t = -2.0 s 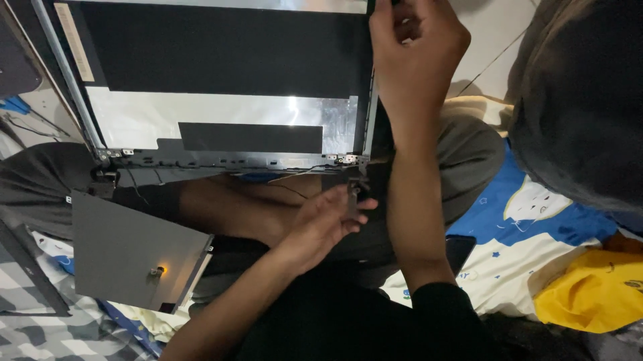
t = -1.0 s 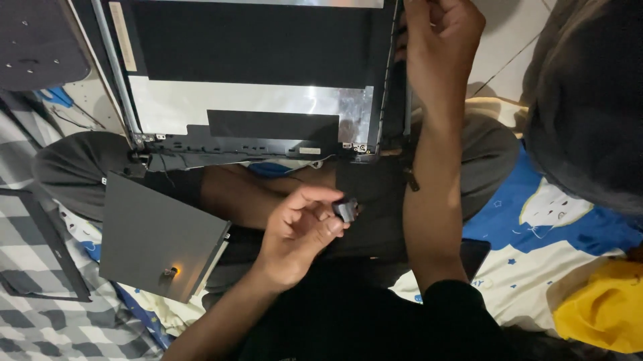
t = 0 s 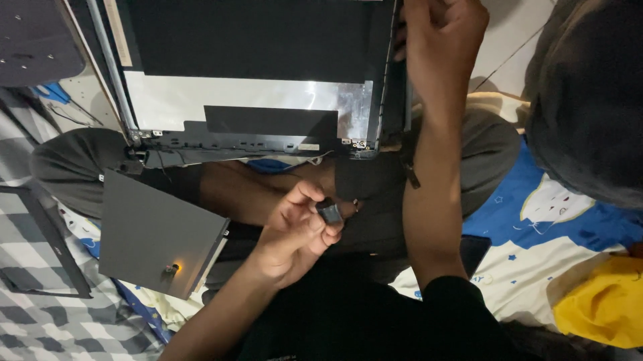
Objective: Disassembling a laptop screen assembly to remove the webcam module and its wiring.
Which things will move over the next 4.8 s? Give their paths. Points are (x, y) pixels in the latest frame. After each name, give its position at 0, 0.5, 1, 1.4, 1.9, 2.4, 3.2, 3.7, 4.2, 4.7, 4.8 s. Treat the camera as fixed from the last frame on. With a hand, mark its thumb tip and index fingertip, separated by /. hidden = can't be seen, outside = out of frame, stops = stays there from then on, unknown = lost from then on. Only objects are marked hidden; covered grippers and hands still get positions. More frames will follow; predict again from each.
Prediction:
small black plastic hinge cover: (330, 213) (349, 203) (357, 194) (360, 191) (369, 181) (371, 166) (369, 163) (368, 168) (373, 204) (361, 214) (359, 216)
long metal hinge bracket: (408, 106) (441, 134) (412, 175) (410, 160) stops
left hand: (320, 221)/(318, 202) (342, 213)/(349, 193) (348, 192)/(356, 190) (348, 187)/(365, 191) (358, 181)/(362, 205) (362, 162)/(372, 185) (358, 166)/(367, 180) (346, 164)/(355, 169) (359, 199)/(373, 187) (346, 210)/(360, 198) (346, 213)/(360, 200)
right hand: outside/(405, 17) (456, 42)/(469, 52) (416, 143)/(433, 123) (365, 193)/(366, 183) (381, 175)/(380, 170) (372, 176)/(382, 160) (373, 168)/(379, 154) (371, 172)/(379, 160) (372, 206)/(380, 195) (367, 212)/(370, 209) (360, 218)/(366, 210)

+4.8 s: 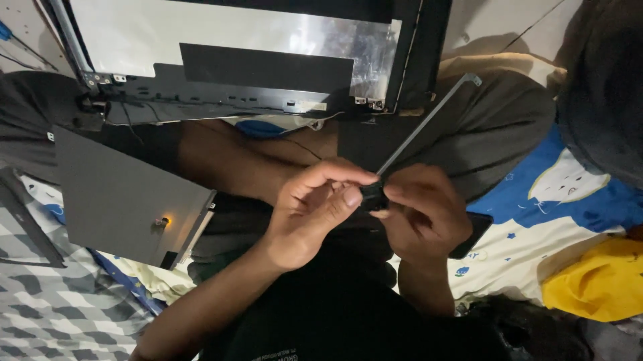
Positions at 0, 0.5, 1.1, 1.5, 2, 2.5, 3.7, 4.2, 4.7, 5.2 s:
small black plastic hinge cover: (373, 195) (350, 211) (322, 225) (308, 252) (310, 281) (288, 307) (384, 148) (390, 132) (388, 130) (396, 126)
left hand: (358, 191)/(375, 176) (335, 204)/(351, 186) (308, 227)/(315, 206) (281, 263)/(287, 264) (269, 301)/(285, 332) (239, 313)/(260, 356) (374, 151)/(376, 143) (379, 126)/(379, 135) (379, 124)/(376, 135) (389, 111)/(389, 131)
right hand: (372, 196)/(383, 188) (344, 219)/(359, 196) (321, 229)/(336, 222) (314, 231)/(313, 254) (330, 287)/(334, 247) (301, 282)/(310, 313) (385, 155)/(397, 146) (395, 133)/(402, 122) (394, 132)/(399, 123) (398, 125)/(402, 115)

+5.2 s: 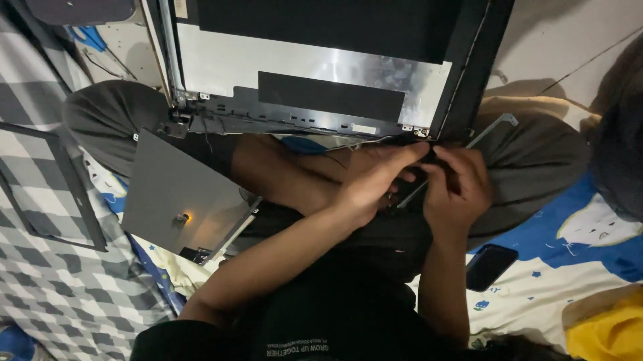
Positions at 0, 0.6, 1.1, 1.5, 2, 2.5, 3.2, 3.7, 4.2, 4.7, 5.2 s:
small black plastic hinge cover: (430, 154) (427, 154) (422, 154) (424, 154) (428, 156) (428, 157) (427, 154) (426, 155) (420, 162) (424, 170) (425, 164)
left hand: (425, 141)/(423, 158) (419, 141)/(420, 160) (411, 145)/(414, 155) (413, 148)/(413, 160) (419, 148)/(419, 160) (424, 150)/(421, 164) (422, 144)/(420, 155) (422, 149)/(418, 161) (406, 152)/(412, 155) (416, 167)/(412, 157) (412, 158)/(412, 150)
right hand: (432, 153)/(437, 145) (429, 158)/(437, 151) (432, 159)/(437, 151) (428, 158)/(438, 146) (427, 161)/(437, 160) (424, 161)/(435, 155) (434, 156)/(437, 151) (417, 169)/(439, 152) (423, 170)/(432, 160) (424, 173)/(438, 166) (426, 168)/(438, 157)

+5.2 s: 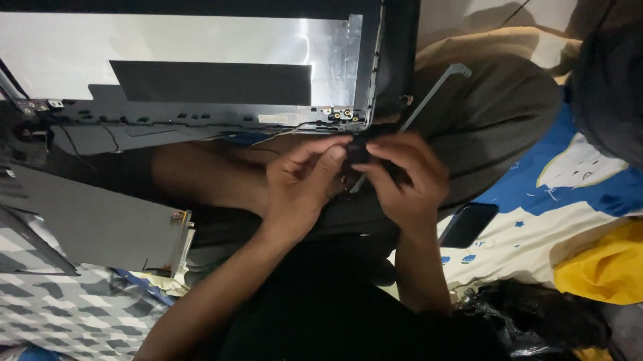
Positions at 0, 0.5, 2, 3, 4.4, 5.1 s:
small black plastic hinge cover: (358, 151) (349, 141) (346, 143) (342, 146) (348, 143) (343, 164)
left hand: (343, 146)/(344, 135) (300, 154)/(321, 156) (332, 180)/(335, 149) (329, 172)/(329, 149) (326, 155)/(336, 150) (326, 169)/(329, 170)
right hand: (358, 157)/(366, 145) (353, 143)/(360, 132) (355, 150)/(357, 134) (346, 149)/(353, 133) (349, 151)/(363, 139) (342, 171)/(355, 161)

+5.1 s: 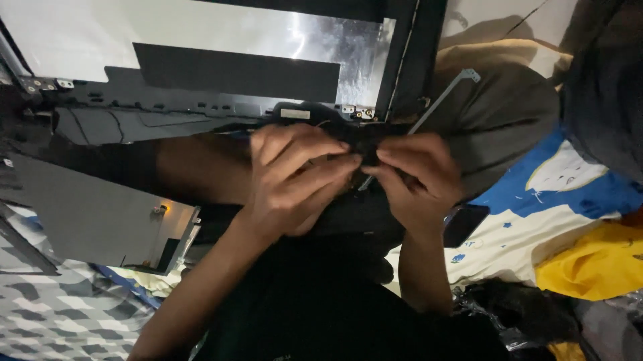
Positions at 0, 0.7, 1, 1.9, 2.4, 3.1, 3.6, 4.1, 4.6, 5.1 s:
small black plastic hinge cover: (369, 155) (206, 317) outside outside outside outside outside outside outside outside
left hand: (354, 159)/(359, 159) (183, 330)/(195, 324) outside outside outside outside outside outside outside outside
right hand: (363, 163)/(380, 152) (217, 313)/(223, 324) outside outside outside outside outside outside outside outside

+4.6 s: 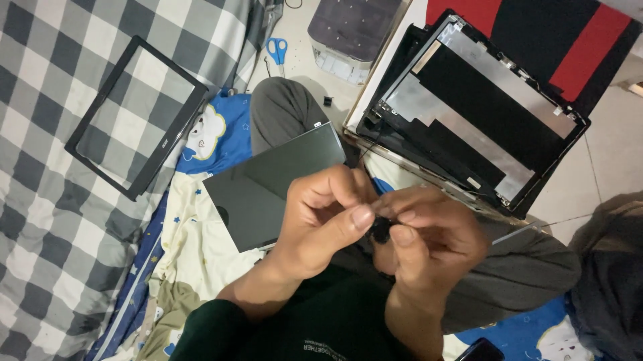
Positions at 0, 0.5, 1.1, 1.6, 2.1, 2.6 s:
small black plastic hinge cover: (380, 228) (379, 230) (378, 233) (406, 225) (457, 235) hidden
left hand: (370, 211)/(350, 220) (371, 207)/(366, 219) (366, 216)/(378, 213) (399, 209)/(396, 207) (467, 238)/(477, 223) (420, 247)/(405, 248)
right hand: (395, 225)/(405, 217) (399, 222)/(403, 217) (400, 224)/(401, 220) (407, 209)/(414, 209) (464, 240)/(462, 238) (475, 267)/(475, 267)

